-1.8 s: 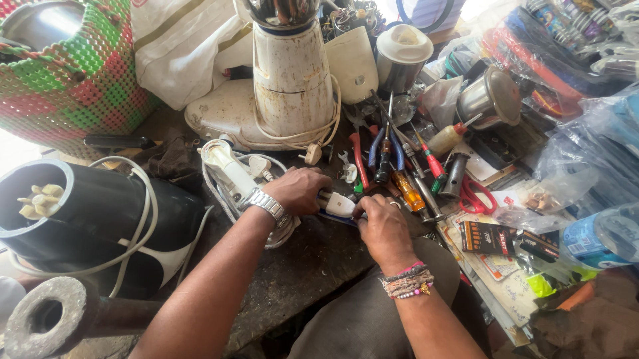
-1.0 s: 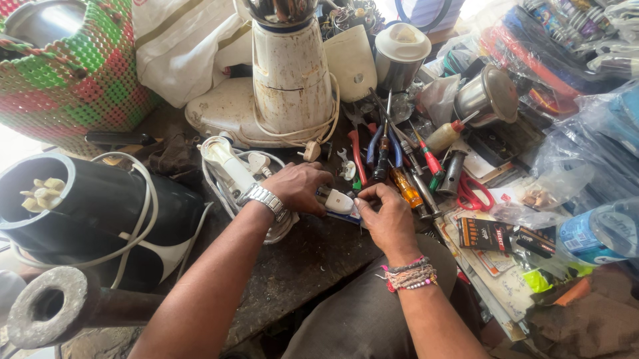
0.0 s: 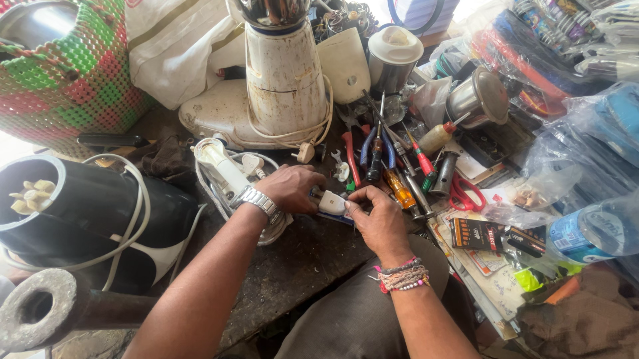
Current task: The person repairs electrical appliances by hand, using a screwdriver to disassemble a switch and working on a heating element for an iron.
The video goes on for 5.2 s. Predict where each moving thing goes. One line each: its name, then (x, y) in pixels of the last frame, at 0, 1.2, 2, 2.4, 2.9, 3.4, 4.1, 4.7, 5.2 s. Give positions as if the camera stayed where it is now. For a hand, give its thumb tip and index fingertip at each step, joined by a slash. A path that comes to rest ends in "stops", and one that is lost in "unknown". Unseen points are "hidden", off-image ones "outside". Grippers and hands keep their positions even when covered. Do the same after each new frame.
green-handled screwdriver: (429, 181) (429, 181) (429, 181) (429, 181) (429, 181) (429, 181) (429, 177) (443, 171) (371, 175)
right hand: (346, 203)/(352, 199) (345, 204)/(351, 200) (325, 210)/(332, 185) (326, 213)/(334, 193) (332, 205)/(335, 194) (336, 209)/(336, 202) (440, 170)/(446, 166) (445, 159)/(450, 161) (357, 171)/(365, 166)

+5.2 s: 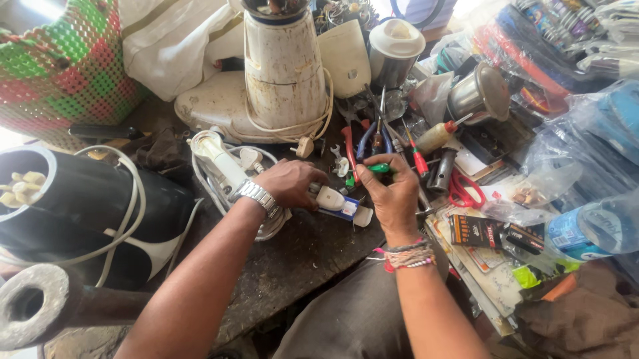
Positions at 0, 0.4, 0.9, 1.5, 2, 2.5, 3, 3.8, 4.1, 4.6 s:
green-handled screwdriver: (375, 169) (362, 174) (347, 177) (341, 177) (340, 177) (333, 177) (336, 170) (331, 178) (333, 183) (335, 190)
left hand: (314, 209)/(326, 182) (316, 207)/(326, 184) (315, 209)/(326, 187) (316, 213)/(323, 188) (316, 212)/(325, 188) (315, 207)/(314, 188) (316, 207)/(323, 189) stops
right hand: (360, 164)/(369, 160) (346, 176)/(359, 153) (333, 181)/(343, 158) (322, 185)/(336, 158) (322, 187)/(335, 159) (325, 180)/(325, 159) (327, 175)/(326, 157) (327, 180)/(325, 162) stops

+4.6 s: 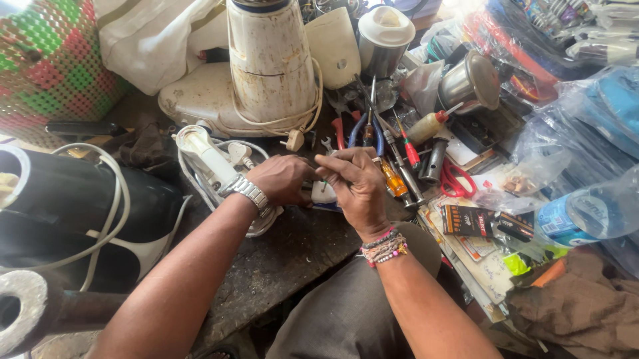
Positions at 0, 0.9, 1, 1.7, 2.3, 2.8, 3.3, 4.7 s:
green-handled screwdriver: (326, 182) (323, 173) (322, 176) (349, 158) (349, 182) (353, 180) (356, 177) (359, 186)
left hand: (308, 205)/(316, 182) (307, 206)/(311, 179) (307, 205)/(314, 180) (306, 205)/(314, 176) (310, 197)/(314, 179) (307, 195)/(318, 177) (309, 192)/(320, 176) (317, 188)/(316, 179)
right hand: (321, 169)/(320, 154) (313, 174)/(314, 157) (316, 168)/(314, 150) (342, 162)/(346, 139) (335, 197)/(336, 172) (340, 183)/(340, 171) (339, 176)/(342, 164) (339, 187)/(338, 195)

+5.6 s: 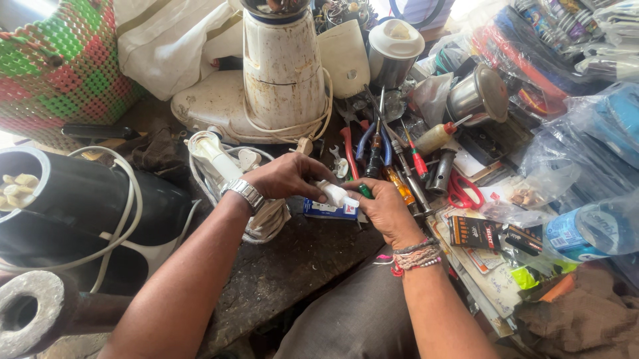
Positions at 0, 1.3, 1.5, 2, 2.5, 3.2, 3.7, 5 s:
white plastic switch body: (332, 193) (338, 172) (340, 172) (342, 171) (336, 173) (334, 165) (335, 160) (336, 169)
white plastic switch cover: (341, 199) (349, 169) (350, 169) (352, 166) (350, 169) (346, 159) (346, 154) (348, 164)
green-handled screwdriver: (364, 191) (356, 185) (357, 184) (353, 196) (363, 179) (357, 180) (355, 188) (356, 188)
left hand: (323, 202)/(335, 184) (329, 175)/(330, 166) (329, 174)/(331, 166) (331, 176)/(333, 163) (328, 187)/(332, 162) (327, 177)/(326, 158) (326, 171)/(325, 157) (329, 184)/(326, 162)
right hand: (346, 195)/(341, 189) (339, 186)/(336, 183) (343, 181)/(339, 182) (347, 182)/(342, 178) (345, 180)/(348, 171) (343, 180)/(344, 172) (343, 179)/(340, 172) (344, 181)/(338, 172)

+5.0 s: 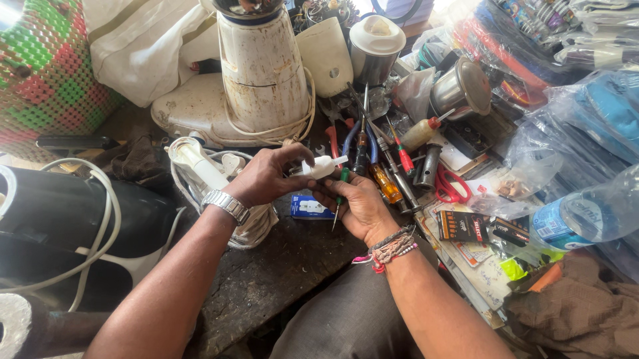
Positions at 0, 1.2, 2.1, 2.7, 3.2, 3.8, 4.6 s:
white plastic switch body: (321, 169) (323, 171) (323, 159) (306, 139) (304, 145) (306, 151) (310, 157)
white plastic switch cover: (332, 164) (335, 164) (334, 151) (317, 130) (319, 137) (315, 142) (321, 148)
green-handled screwdriver: (341, 187) (344, 180) (350, 177) (331, 195) (348, 179) (355, 164) (354, 169)
left hand: (313, 184)/(310, 162) (313, 182)/(317, 166) (311, 172)/(314, 157) (309, 158)/(302, 128) (307, 162)/(301, 135) (309, 170)/(303, 147) (311, 176)/(307, 146)
right hand: (330, 181)/(323, 172) (330, 180)/(334, 170) (331, 176)/(338, 170) (329, 210)/(334, 184) (341, 179)/(344, 171) (356, 167)/(361, 159) (353, 168)/(355, 166)

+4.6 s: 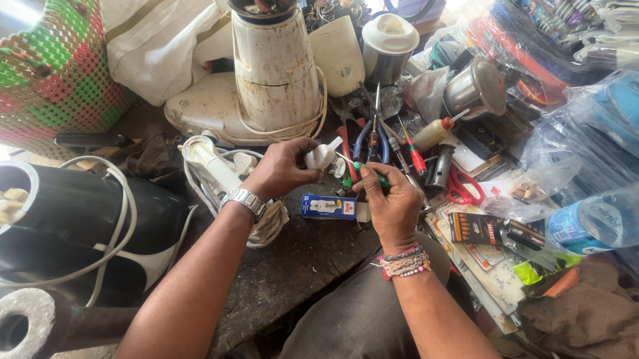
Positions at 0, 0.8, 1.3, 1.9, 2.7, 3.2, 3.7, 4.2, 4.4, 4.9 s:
white plastic switch cover: (330, 149) (336, 160) (336, 157) (338, 168) (327, 167) (333, 172) (348, 174) (396, 170) (382, 174) (374, 146)
green-handled screwdriver: (364, 171) (355, 177) (415, 161) (369, 171) (375, 197) (361, 187) (370, 185) (412, 177) (397, 180) (387, 153)
left hand: (321, 177)/(317, 147) (320, 182)/(324, 151) (319, 181)/(323, 151) (320, 180)/(328, 150) (316, 173)/(315, 145) (320, 180)/(323, 152) (312, 165)/(324, 150) (312, 155)/(319, 151) (319, 168)/(321, 157) (319, 169)/(323, 157)
right hand: (363, 169)/(365, 167) (348, 177)/(350, 167) (404, 157)/(395, 161) (352, 165)/(356, 160) (371, 207)/(374, 195) (345, 188)/(352, 155) (348, 189)/(359, 164) (388, 180)/(410, 162) (375, 185)/(392, 165) (373, 159)/(387, 134)

